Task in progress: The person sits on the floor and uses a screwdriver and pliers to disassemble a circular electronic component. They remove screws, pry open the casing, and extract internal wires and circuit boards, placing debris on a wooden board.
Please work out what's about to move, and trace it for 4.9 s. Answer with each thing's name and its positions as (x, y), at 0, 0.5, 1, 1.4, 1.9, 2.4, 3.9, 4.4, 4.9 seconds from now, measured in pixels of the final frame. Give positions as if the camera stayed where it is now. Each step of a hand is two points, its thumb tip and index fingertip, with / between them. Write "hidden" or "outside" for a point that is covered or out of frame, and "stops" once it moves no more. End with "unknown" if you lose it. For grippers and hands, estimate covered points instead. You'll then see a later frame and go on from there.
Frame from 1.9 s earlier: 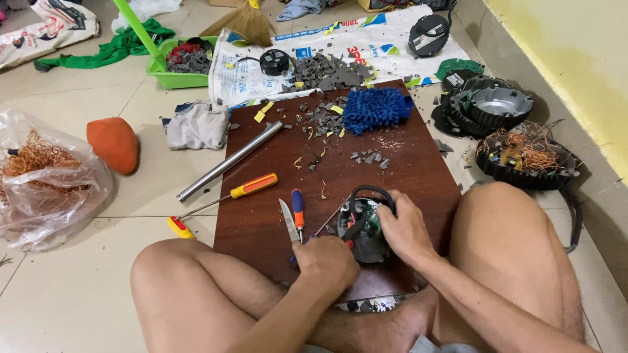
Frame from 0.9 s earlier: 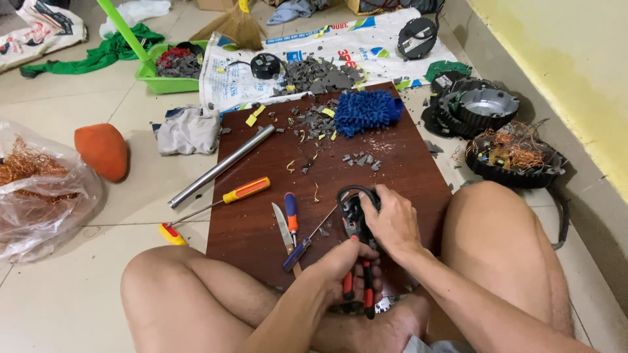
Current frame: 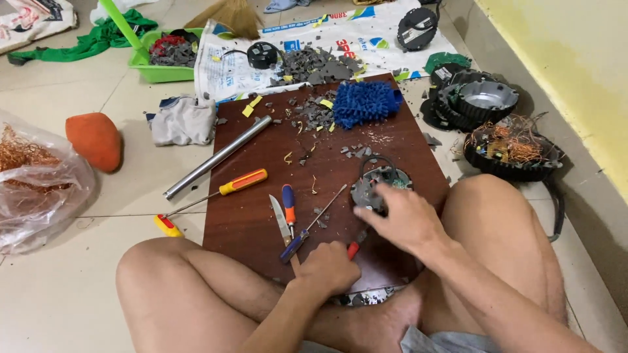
round motor housing with circuit board and black cable: (381, 190) (381, 190) (379, 192) (388, 195) (385, 196) (380, 200) (382, 198) (377, 206) (375, 205)
red and black pliers: (354, 247) (348, 241) (317, 225) (259, 201) (251, 221) stops
dark blue handled screwdriver: (308, 229) (308, 229) (308, 229) (308, 229) (315, 241) (336, 245) (345, 244) (340, 236) hidden
left hand: (343, 267)/(339, 265) (338, 261)/(336, 260) (319, 243)/(304, 240) (277, 232)/(259, 216) (307, 256)/(311, 251) (339, 260)/(344, 248) (347, 256)/(354, 244) (340, 245)/(349, 248) (394, 257)/(382, 256)
right hand: (362, 212)/(378, 197) (468, 149)/(461, 148) (378, 198)/(408, 192) (386, 199)/(415, 177) (396, 196)/(402, 167) (381, 196)/(391, 174) (399, 167)/(414, 180) (375, 172)/(388, 175) (379, 175)/(382, 181)

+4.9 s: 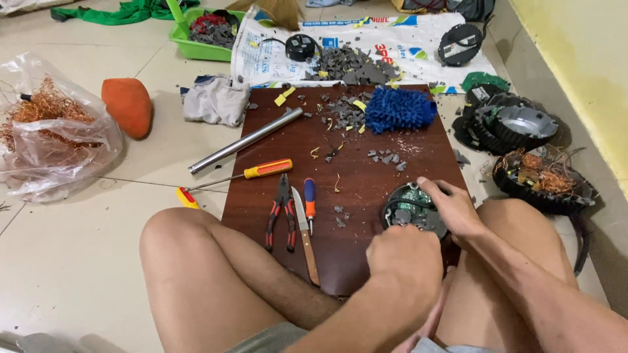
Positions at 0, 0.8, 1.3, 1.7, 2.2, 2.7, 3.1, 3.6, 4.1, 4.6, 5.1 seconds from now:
round motor housing with circuit board and black cable: (414, 211) (417, 208) (422, 206) (418, 204) (413, 206) (409, 211) (405, 214) (413, 210) (403, 215) stops
dark blue handled screwdriver: hidden hidden (385, 240) (394, 236) (419, 230) (412, 228) (401, 234) (390, 239) (381, 237) (384, 246) (392, 238)
left hand: (434, 265)/(418, 263) (390, 246)/(393, 247) (374, 248)/(376, 243) (359, 246)/(367, 241) (377, 234)/(383, 233) (360, 230)/(366, 231) (368, 237)/(363, 238) (376, 264)/(379, 250) (357, 247)/(362, 242) (369, 260)/(375, 255) (377, 251)/(381, 242)
right hand: (422, 181)/(421, 188) (421, 177)/(436, 182) (448, 179)/(458, 195) (431, 171)/(448, 175) (422, 175)/(428, 182) (417, 176)/(420, 185) (414, 180)/(418, 188) (426, 178)/(430, 187) (422, 185)/(432, 194) (424, 183)/(423, 196) (434, 186)/(442, 200)

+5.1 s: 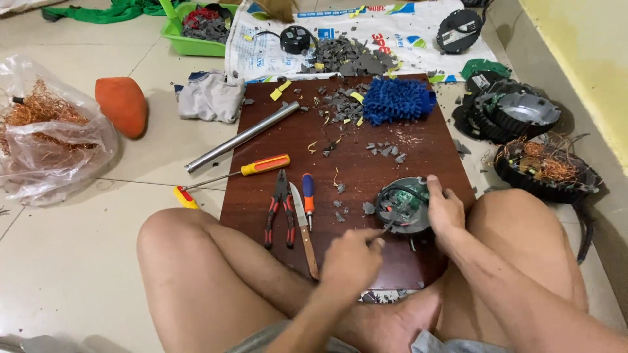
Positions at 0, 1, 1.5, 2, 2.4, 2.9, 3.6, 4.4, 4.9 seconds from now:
dark blue handled screwdriver: (381, 233) (382, 244) (388, 244) (371, 244) (362, 251) (366, 246) (364, 240) (383, 244) (377, 232)
left hand: (375, 246)/(380, 237) (374, 253)/(377, 252) (381, 261)/(387, 246) (363, 260)/(367, 249) (351, 270)/(355, 260) (353, 265)/(357, 255) (352, 256)/(353, 256) (382, 273)/(373, 269) (373, 248)/(373, 239)
right hand: (433, 179)/(442, 193) (413, 175)/(431, 188) (428, 181)/(426, 196) (410, 233)/(416, 201) (413, 212)/(418, 198) (415, 212)/(430, 209) (412, 201)/(426, 181) (415, 202)/(425, 183) (415, 209)/(424, 190)

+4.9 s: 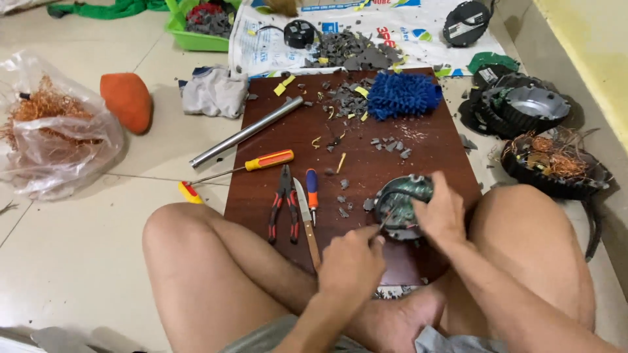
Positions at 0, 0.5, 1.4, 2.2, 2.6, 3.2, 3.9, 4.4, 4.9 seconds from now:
round motor housing with circuit board and black cable: (405, 206) (413, 200) (419, 201) (414, 201) (415, 203) (409, 199) (417, 201) (414, 203) (421, 195)
dark blue handled screwdriver: (380, 227) (380, 239) (404, 231) (382, 236) (384, 235) (387, 233) (382, 234) (385, 238) (388, 241)
left hand: (376, 244)/(376, 235) (367, 258)/(373, 255) (442, 272)/(409, 281) (371, 244)/(380, 244) (384, 270)/(382, 264) (384, 255)/(386, 247) (366, 247)/(373, 246) (422, 272)/(409, 271) (383, 273)/(385, 255)
right hand: (418, 204)/(427, 185) (428, 190)/(432, 167) (434, 191)/(435, 175) (428, 187)/(434, 173) (432, 195)/(436, 179) (422, 199)/(438, 181) (427, 196)/(441, 181) (432, 201)/(435, 184) (436, 196)/(454, 188)

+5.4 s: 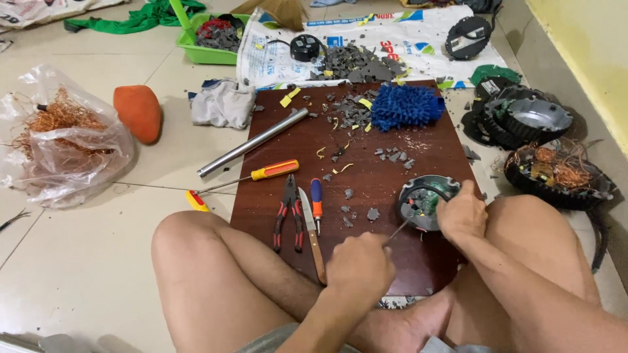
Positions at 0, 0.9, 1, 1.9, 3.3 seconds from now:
round motor housing with circuit board and black cable: (428, 202) (415, 211) (413, 210) (417, 218) (416, 222)
dark blue handled screwdriver: (390, 238) (369, 211) (366, 220) (371, 244) (367, 248)
left hand: (384, 250)/(386, 255) (356, 225)/(360, 224) (355, 235)/(363, 231) (355, 261)/(354, 262) (353, 264)/(357, 262)
right hand: (444, 200)/(460, 193) (421, 180)/(442, 185) (416, 179)/(439, 179) (424, 184)/(429, 196) (423, 188)/(429, 198)

